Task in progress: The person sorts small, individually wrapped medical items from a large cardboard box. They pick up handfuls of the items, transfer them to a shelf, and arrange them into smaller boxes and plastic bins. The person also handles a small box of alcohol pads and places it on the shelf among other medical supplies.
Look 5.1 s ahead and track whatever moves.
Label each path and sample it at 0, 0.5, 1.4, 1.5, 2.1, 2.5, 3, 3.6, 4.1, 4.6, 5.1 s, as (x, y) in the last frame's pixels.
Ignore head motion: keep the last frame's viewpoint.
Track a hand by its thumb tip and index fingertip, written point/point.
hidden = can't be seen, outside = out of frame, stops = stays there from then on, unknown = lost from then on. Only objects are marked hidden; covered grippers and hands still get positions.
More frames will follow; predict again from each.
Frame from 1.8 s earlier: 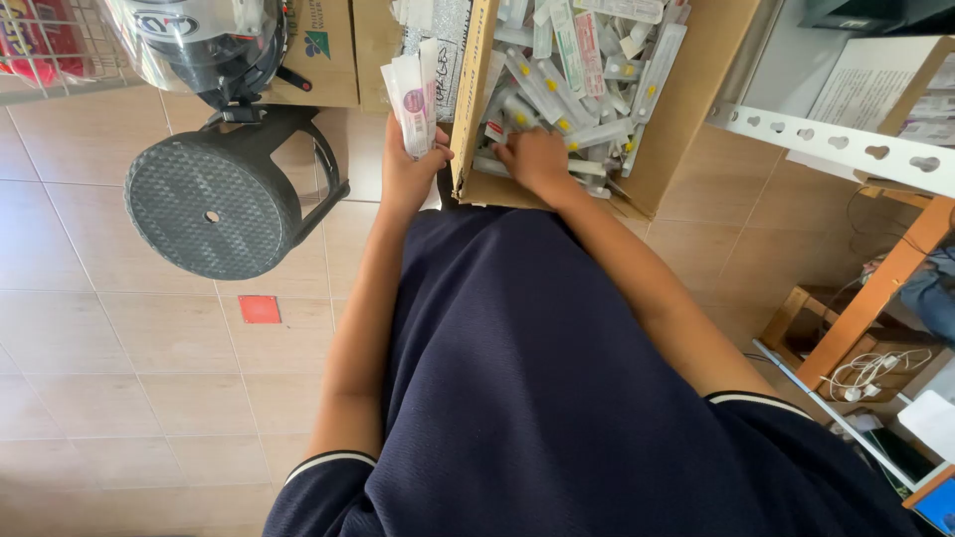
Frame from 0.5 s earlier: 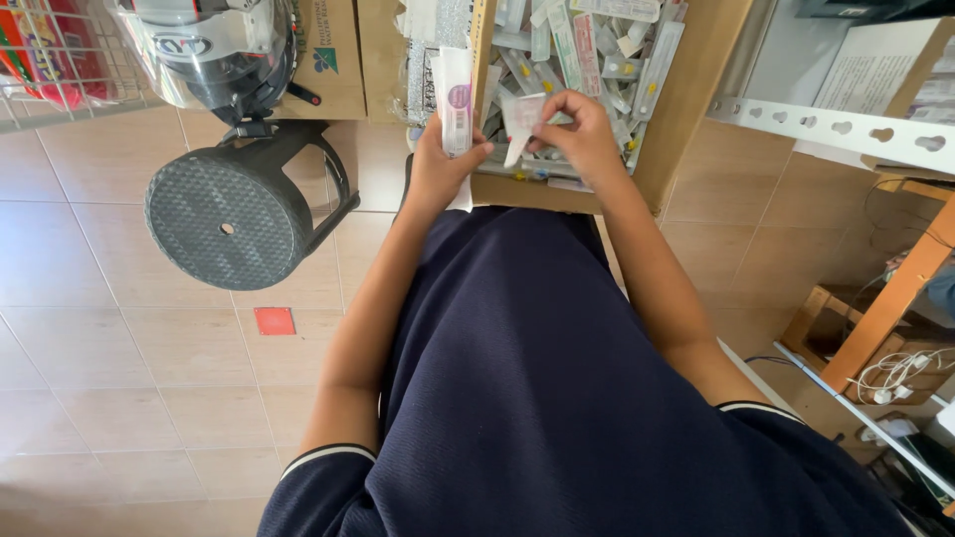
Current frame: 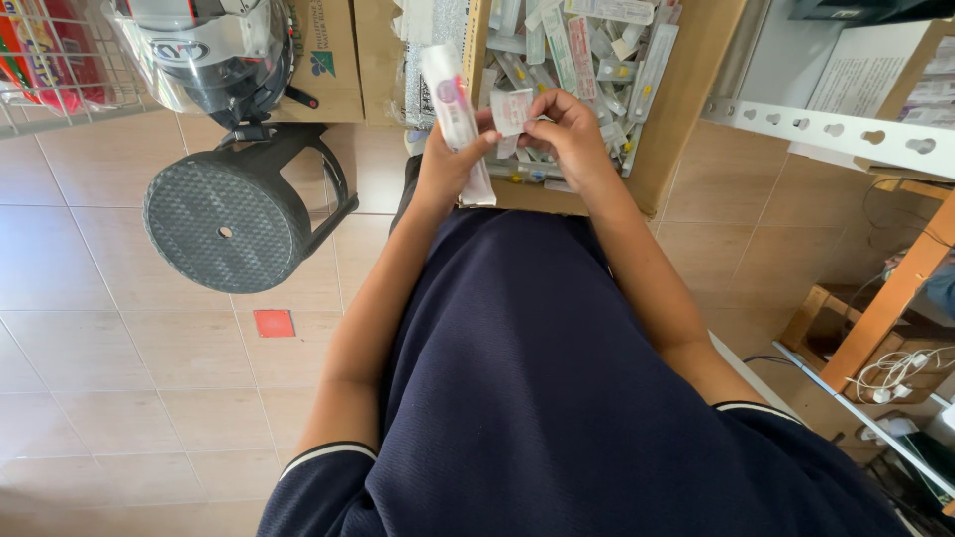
bunch of wrapped syringes: (454, 113) (468, 115) (451, 120) (433, 120) (441, 127) (447, 131) (415, 134) (412, 141) (403, 142) (395, 138) (442, 151)
small white alcohol pad packet: (510, 113) (519, 136) (494, 124) (482, 131) (483, 152) (482, 163) (463, 158) (459, 162) (452, 162) (442, 156) (491, 176)
left hand: (494, 137)/(482, 112) (503, 155)/(482, 112) (499, 138)/(471, 120) (480, 138)/(458, 123) (484, 157)/(467, 136) (481, 162)/(468, 143) (458, 156)/(441, 145) (454, 160)/(439, 148) (446, 159)/(432, 148) (436, 155)/(420, 144) (481, 182)/(464, 160)
right hand: (530, 122)/(535, 114) (524, 127)/(526, 118) (502, 121)/(505, 111) (498, 135)/(497, 130) (497, 153)/(500, 150) (494, 165)/(494, 155) (500, 94)/(495, 67) (515, 115)/(492, 88) (495, 108)/(499, 82) (537, 110)/(534, 84) (498, 183)/(496, 164)

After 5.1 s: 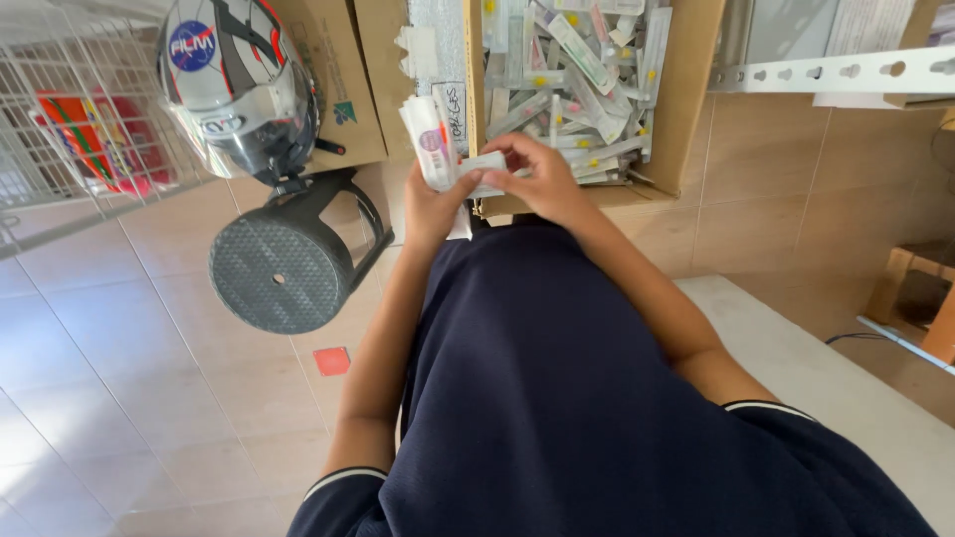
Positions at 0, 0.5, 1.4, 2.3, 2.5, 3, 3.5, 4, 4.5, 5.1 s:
bunch of wrapped syringes: (434, 152) (566, 181) (792, 51) outside outside outside outside outside outside outside
small white alcohol pad packet: (483, 167) (631, 200) hidden hidden hidden hidden hidden hidden hidden outside
left hand: (476, 174)/(458, 157) (584, 195)/(589, 177) (812, 57)/(814, 38) outside outside outside outside outside outside outside
right hand: (489, 171)/(486, 154) (637, 202)/(644, 195) outside outside outside outside outside outside outside outside

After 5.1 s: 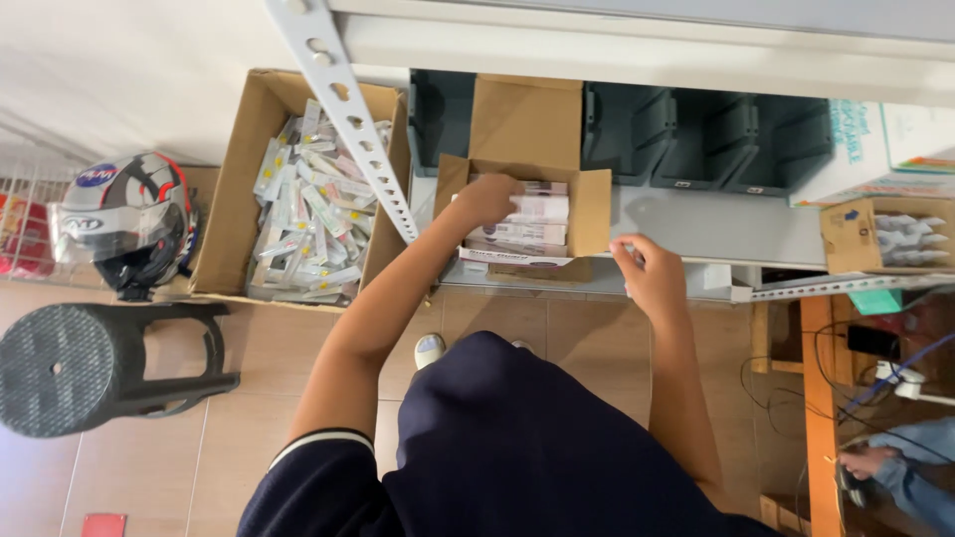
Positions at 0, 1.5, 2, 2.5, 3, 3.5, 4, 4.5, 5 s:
small white alcohol pad packet: (630, 257) (773, 219) outside outside outside hidden hidden hidden hidden
left hand: (515, 211)/(520, 195) (756, 234)/(768, 209) outside outside outside outside outside outside outside
right hand: (613, 244)/(613, 242) (751, 232)/(749, 212) outside outside outside outside outside outside outside

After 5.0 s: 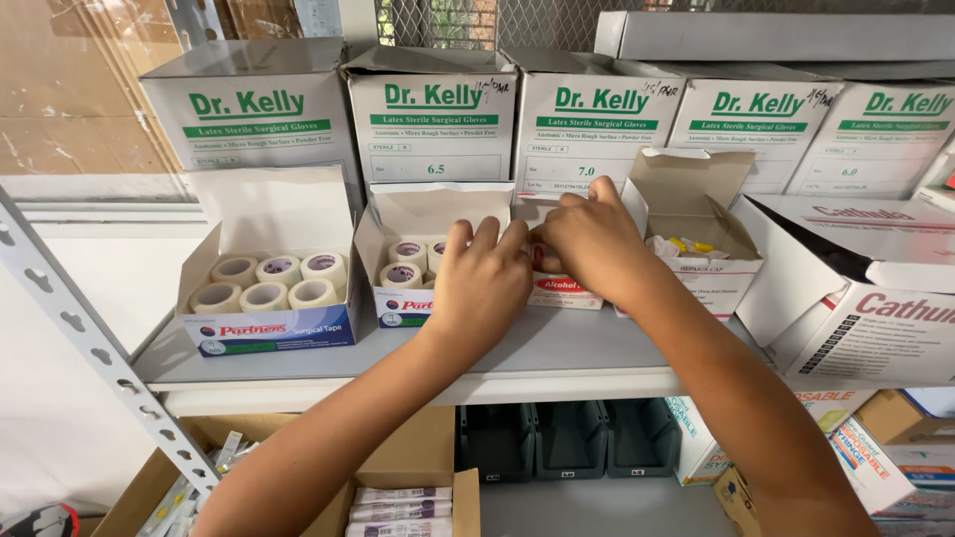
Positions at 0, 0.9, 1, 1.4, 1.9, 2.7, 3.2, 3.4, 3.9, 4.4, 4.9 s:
left hand: (514, 269)/(506, 273) (515, 267)/(507, 274) (515, 266)/(508, 271) (510, 265)/(508, 256) (516, 271)/(514, 269) (528, 280)/(547, 252) (534, 288)/(552, 256) (535, 286)/(544, 248) (539, 282)/(542, 235) (552, 297)/(539, 267) (549, 305)/(529, 274)
right hand: (541, 252)/(550, 249) (548, 271)/(562, 273) (545, 267)/(551, 268) (551, 255)/(557, 259) (564, 218)/(571, 214) (613, 253)/(593, 256) (602, 263)/(572, 254) (596, 263)/(573, 255) (581, 264)/(566, 254) (573, 284)/(581, 273) (554, 299)/(576, 273)

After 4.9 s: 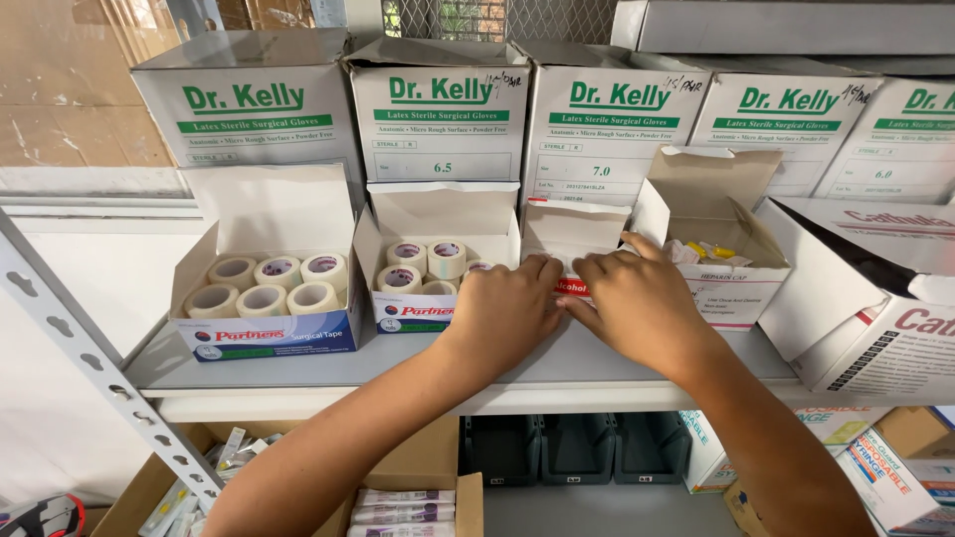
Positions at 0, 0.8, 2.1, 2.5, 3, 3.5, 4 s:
left hand: (558, 310)/(538, 277) (568, 320)/(572, 268) outside outside outside outside outside
right hand: (563, 303)/(586, 277) (589, 317)/(596, 263) outside outside outside outside outside

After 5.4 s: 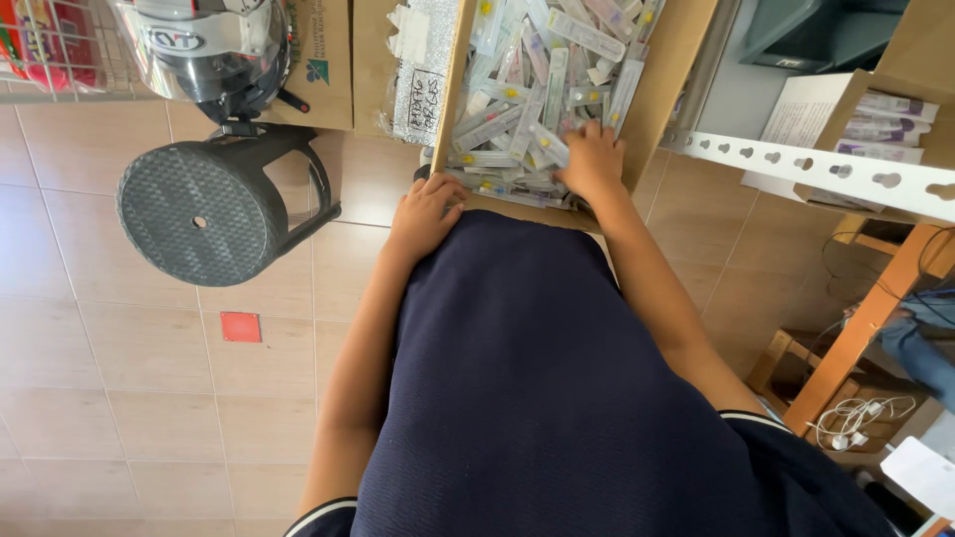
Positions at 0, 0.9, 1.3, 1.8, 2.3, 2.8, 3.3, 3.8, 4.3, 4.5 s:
wrapped cannula with yellow cap: hidden (501, 122) (498, 136) (461, 153) (440, 155) (484, 151) (460, 140) (458, 141) (468, 144) (459, 134)
wrapped cannula with yellow cap: (622, 97) (622, 97) (622, 97) (622, 97) (622, 97) (622, 97) (649, 51) (608, 86) (486, 136) (475, 137)
left hand: (461, 210)/(462, 199) (462, 207)/(463, 198) (472, 180)/(470, 164) (460, 176)/(476, 150) (452, 165)/(463, 159) (511, 181)/(497, 163) (485, 163)/(496, 145) (481, 164)/(489, 144) (506, 169)/(494, 144) (494, 158)/(483, 139)
right hand: (548, 172)/(563, 127) (507, 132)/(530, 105) (507, 141)/(508, 126) (490, 127)/(491, 114) (499, 159)/(508, 147) (534, 137)/(526, 133) (602, 93)/(610, 88) (606, 103)/(621, 73) (504, 159)/(506, 138) (541, 117)/(529, 129)

